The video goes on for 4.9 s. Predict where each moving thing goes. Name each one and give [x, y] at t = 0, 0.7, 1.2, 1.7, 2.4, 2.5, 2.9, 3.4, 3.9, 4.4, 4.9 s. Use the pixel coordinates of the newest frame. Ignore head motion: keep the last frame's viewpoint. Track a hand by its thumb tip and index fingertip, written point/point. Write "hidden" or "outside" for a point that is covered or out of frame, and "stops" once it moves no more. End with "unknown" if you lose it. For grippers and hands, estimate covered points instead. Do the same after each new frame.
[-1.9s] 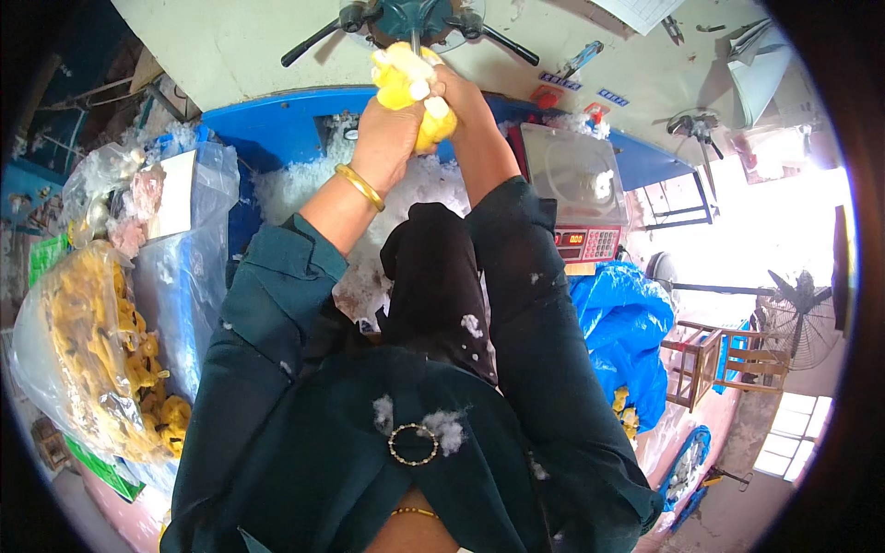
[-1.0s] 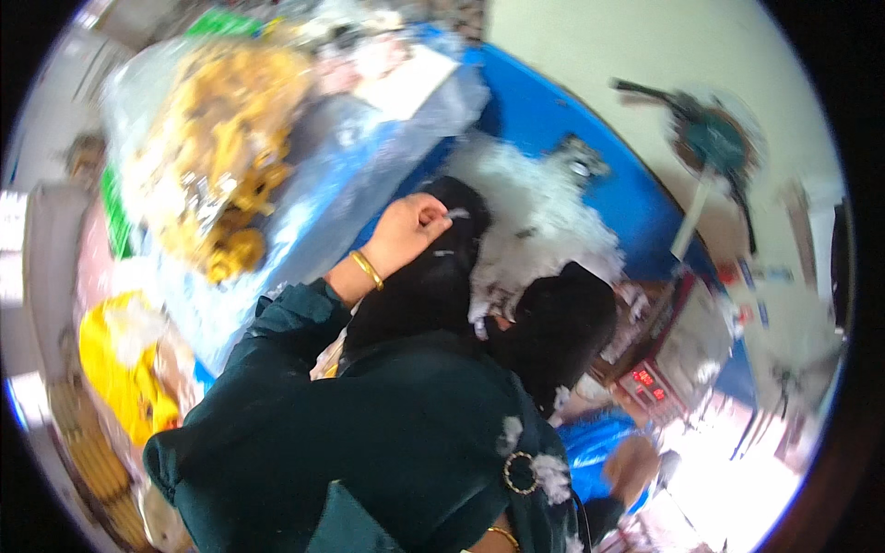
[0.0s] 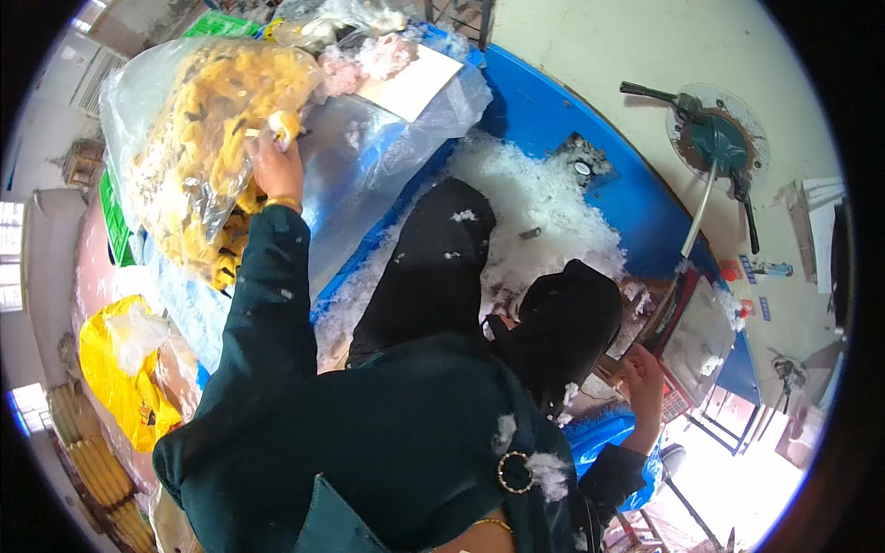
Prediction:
yellow plush toy: [281, 129] [571, 281] [589, 299] [654, 263] [665, 233] [660, 238] [660, 237] [648, 274] [669, 244] [664, 232] [655, 238]
left hand: [291, 140]/[270, 126] [560, 251]/[573, 243] [597, 284]/[595, 279] [643, 256]/[653, 242] [678, 202]/[666, 190] [677, 234]/[652, 222] [698, 203]/[681, 197] [674, 248]/[663, 240] [684, 241]/[661, 227] [674, 250]/[638, 224] [653, 261]/[648, 229]
right hand: [626, 362]/[632, 347] [586, 288]/[590, 264] [601, 316]/[597, 303] [668, 279]/[675, 275] [660, 248]/[668, 261] [657, 248]/[665, 259] [676, 262]/[677, 259] [648, 267]/[659, 270] [662, 271]/[678, 281] [687, 234]/[667, 236] [699, 224]/[676, 232]

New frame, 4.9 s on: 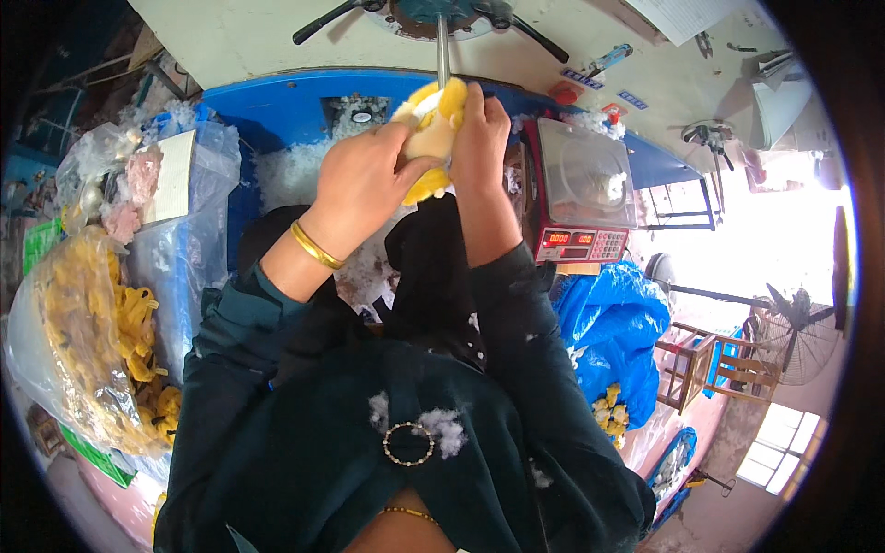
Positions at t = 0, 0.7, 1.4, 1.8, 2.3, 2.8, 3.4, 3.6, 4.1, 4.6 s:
yellow plush toy: [430, 138] [432, 162] [429, 107] [422, 103] [423, 74] [417, 90] [422, 107] [426, 99] [427, 100] [431, 128]
left hand: [435, 164]/[408, 139] [417, 203]/[406, 163] [436, 152]/[426, 146] [417, 153]/[416, 144] [461, 103]/[465, 109] [434, 98]/[431, 108] [406, 103]/[404, 105] [410, 100]/[408, 102] [421, 113]/[432, 112] [450, 99]/[471, 106]
right hand: [475, 86]/[458, 111] [455, 150]/[450, 145] [430, 82]/[417, 80] [418, 80]/[416, 75] [439, 43]/[435, 48] [451, 56]/[436, 61] [460, 74]/[450, 73] [464, 69]/[456, 69] [445, 61]/[429, 62] [427, 68]/[406, 74]

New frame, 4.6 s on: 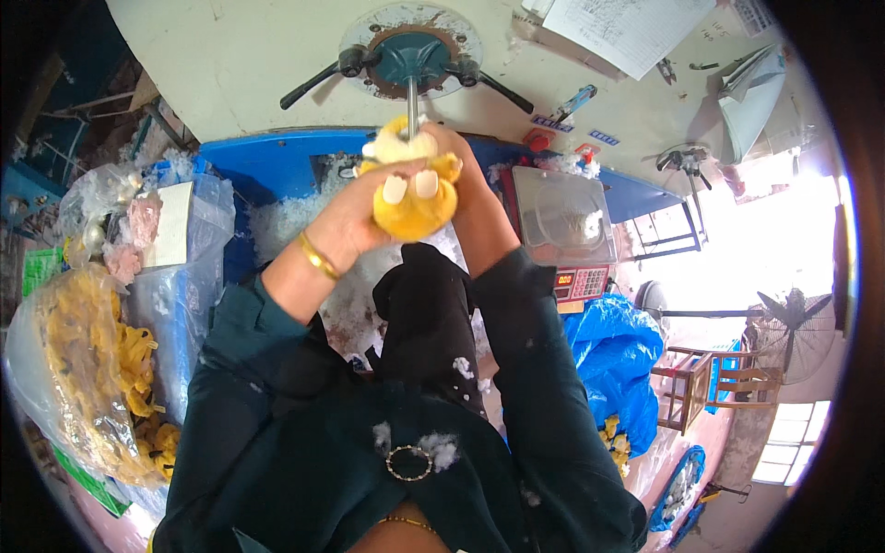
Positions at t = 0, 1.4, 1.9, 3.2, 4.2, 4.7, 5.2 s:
yellow plush toy: [411, 180] [392, 229] [558, 222] hidden hidden hidden hidden
yellow plush toy: hidden hidden hidden [136, 350] [360, 285] [378, 292] [385, 285]
left hand: [420, 157]/[441, 161] [407, 214]/[430, 215] [342, 258]/[360, 271] [171, 350]/[154, 344] [331, 308]/[331, 297] [373, 300]/[374, 276] [376, 297]/[380, 279]
right hand: [401, 125]/[383, 132] [428, 177]/[425, 184] [594, 249]/[588, 259] [602, 313]/[606, 310] [375, 289]/[364, 260] [393, 284]/[386, 269] [415, 280]/[414, 265]

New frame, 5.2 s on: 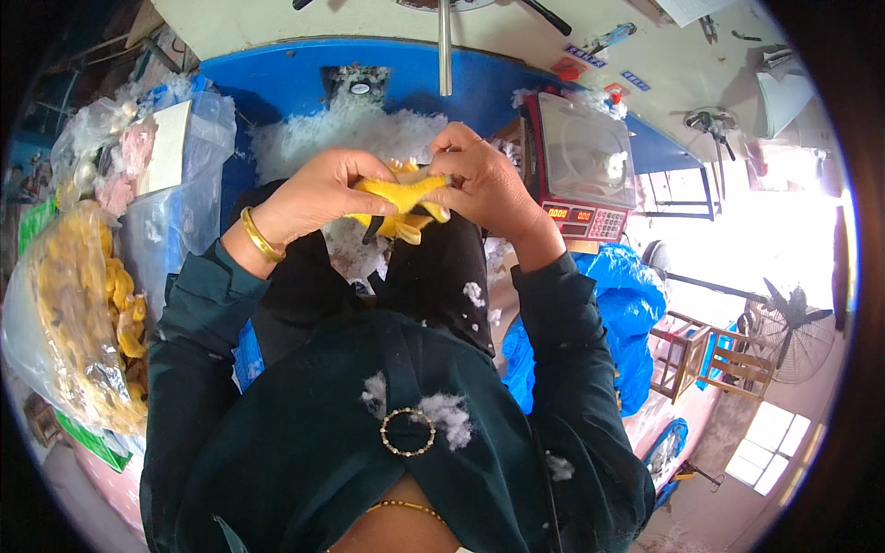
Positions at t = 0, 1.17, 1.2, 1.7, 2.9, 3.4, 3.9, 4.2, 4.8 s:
yellow plush toy: [401, 198] [424, 136] [417, 125] [433, 130] [434, 100] [440, 94] [422, 109] [426, 146] [435, 49]
left hand: [391, 210]/[396, 191] [456, 61]/[434, 75] [453, 54]/[432, 68] [452, 70]/[430, 76] [456, 82]/[423, 102] [445, 122]/[422, 92] [407, 146]/[393, 111] [420, 158]/[400, 143] [425, 93]/[421, 82]
right hand: [434, 195]/[434, 179] [434, 158]/[447, 147] [427, 173]/[434, 155] [429, 118]/[458, 116] [454, 98]/[447, 105] [474, 41]/[454, 49] [464, 95]/[445, 89] [470, 111]/[442, 95] [435, 16]/[420, 15]

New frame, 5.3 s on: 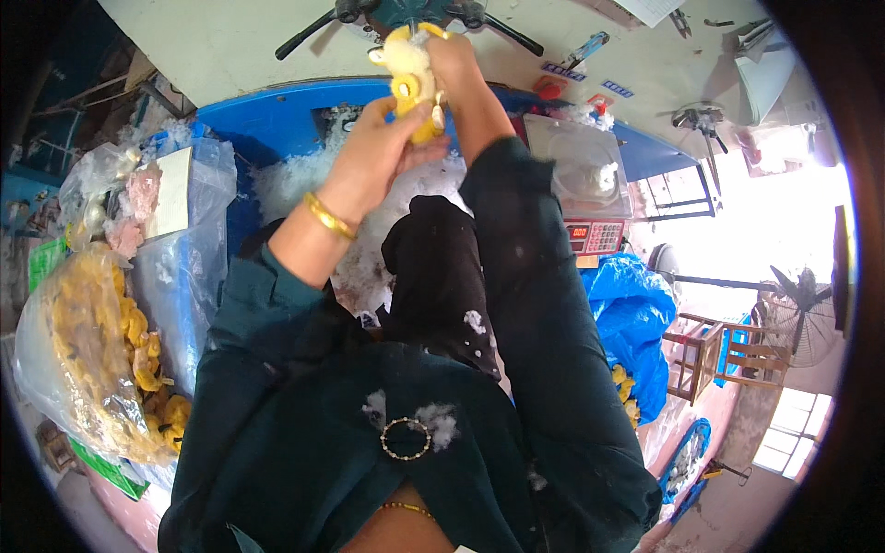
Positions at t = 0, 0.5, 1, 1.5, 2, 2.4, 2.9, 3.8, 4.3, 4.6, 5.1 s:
yellow plush toy: [412, 80] [406, 130] [399, 127] [403, 125] [413, 96] [408, 109] [409, 143] [525, 163] [576, 180] [576, 180] [419, 216]
left hand: [425, 112]/[431, 111] [406, 163]/[413, 154] [386, 135]/[397, 134] [392, 133]/[396, 127] [409, 74]/[434, 77] [406, 83]/[434, 78] [407, 111]/[439, 108] [377, 194]/[402, 213] [357, 229]/[373, 242] [355, 242]/[368, 248] [435, 277]/[433, 235]
right hand: [425, 38]/[413, 42] [431, 85]/[415, 85] [437, 84]/[414, 85] [446, 87]/[428, 84] [398, 55]/[390, 65] [414, 56]/[389, 68] [431, 79]/[391, 91] [566, 157]/[554, 159] [601, 239]/[624, 235] [586, 206]/[613, 168] [456, 260]/[464, 218]

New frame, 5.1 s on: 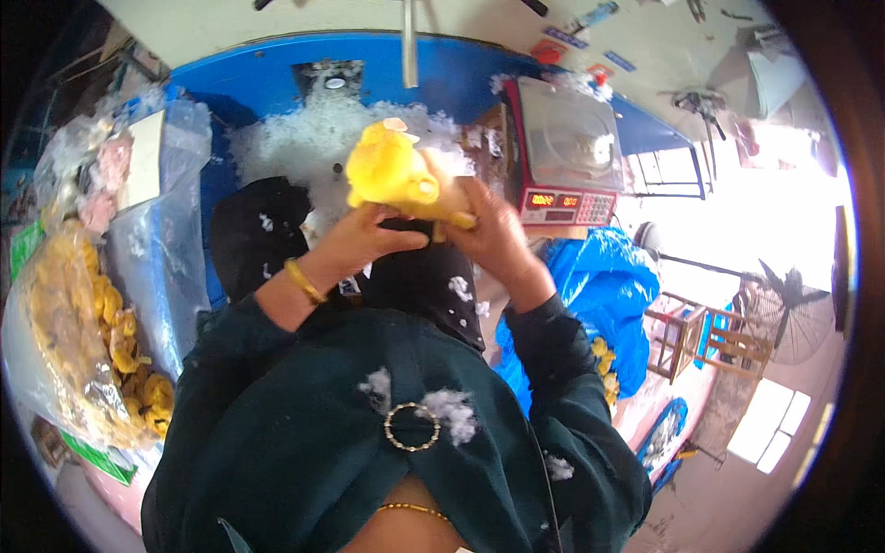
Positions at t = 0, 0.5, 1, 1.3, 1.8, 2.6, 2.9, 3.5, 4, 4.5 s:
yellow plush toy: [404, 177] [475, 163] hidden hidden hidden hidden hidden hidden hidden hidden
yellow plush toy: hidden hidden hidden [138, 225] [268, 169] [346, 181] [372, 207] [424, 95] [426, 102] [400, 131]
yellow plush toy: hidden hidden hidden [102, 261] [121, 247] stops
left hand: [420, 241]/[420, 197] [365, 206]/[367, 195] [123, 287]/[110, 292] [133, 226]/[136, 222] [221, 187]/[239, 159] [332, 168]/[348, 163] [366, 213]/[366, 191] [381, 78]/[389, 66] [385, 79]/[395, 71] [379, 129]/[384, 115]
right hand: [443, 225]/[454, 180] [482, 222]/[485, 190] [597, 266]/[604, 257] [475, 199]/[477, 183] [310, 164]/[318, 137] [388, 166]/[383, 159] [386, 211]/[391, 196] [462, 98]/[468, 92] [462, 110]/[472, 110] [438, 136]/[446, 125]

